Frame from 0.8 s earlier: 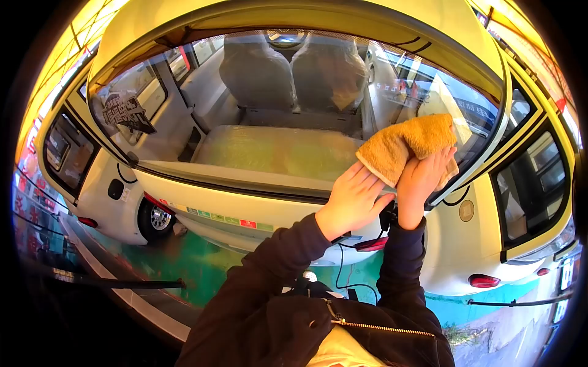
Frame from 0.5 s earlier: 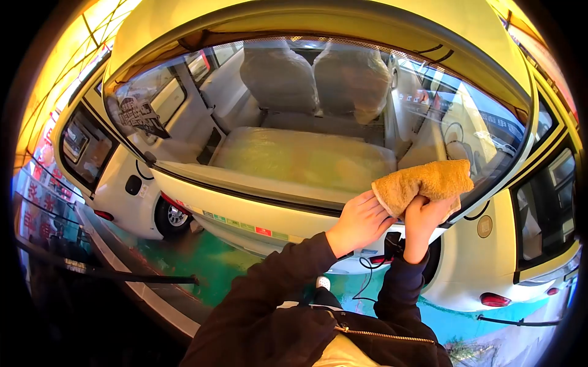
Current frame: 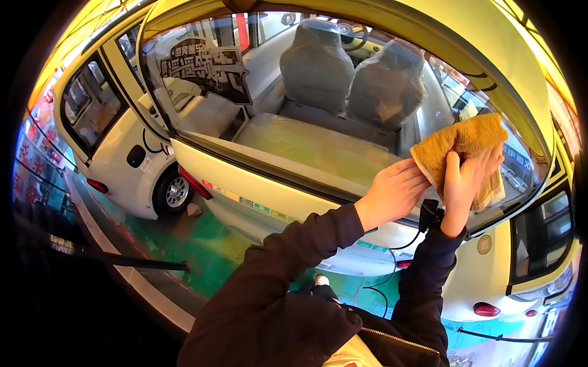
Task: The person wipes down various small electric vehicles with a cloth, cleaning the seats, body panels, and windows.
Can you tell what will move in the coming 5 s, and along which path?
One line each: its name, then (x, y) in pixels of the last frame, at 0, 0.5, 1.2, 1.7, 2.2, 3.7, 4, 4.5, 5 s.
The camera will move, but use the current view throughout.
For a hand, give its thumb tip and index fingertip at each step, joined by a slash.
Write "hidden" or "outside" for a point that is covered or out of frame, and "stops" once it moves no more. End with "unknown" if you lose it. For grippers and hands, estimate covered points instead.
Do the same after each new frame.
orange cloth: (458, 151) (261, 88) (274, 162) (390, 170) (365, 209) (236, 246) (235, 229) (267, 227) (251, 225)
left hand: (422, 189)/(428, 179) (275, 152)/(272, 133) (276, 194)/(273, 179) (355, 206)/(364, 183) (347, 238)/(349, 209) (251, 253)/(245, 236) (249, 242)/(247, 220) (258, 233)/(252, 204) (239, 224)/(242, 211)
right hand: (454, 149)/(484, 124) (229, 96)/(233, 57) (264, 167)/(254, 141) (387, 173)/(414, 160) (378, 220)/(379, 214) (240, 243)/(238, 248) (245, 232)/(235, 231) (284, 231)/(286, 205) (259, 231)/(255, 210)

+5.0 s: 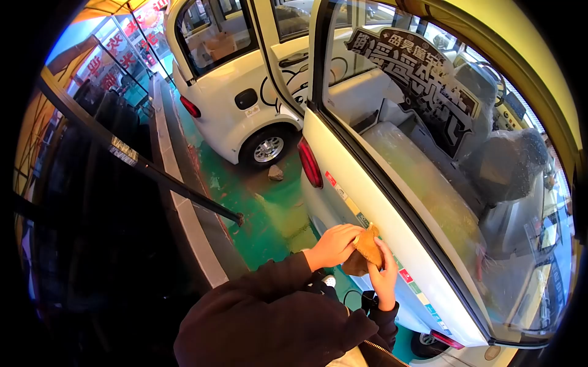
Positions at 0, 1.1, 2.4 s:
orange cloth: (364, 250) (377, 134) (363, 97)
left hand: (352, 243)/(362, 232) (357, 136)/(364, 126) (341, 111)/(347, 90)
right hand: (368, 260)/(375, 239) (369, 151)/(383, 141) (355, 107)/(366, 87)

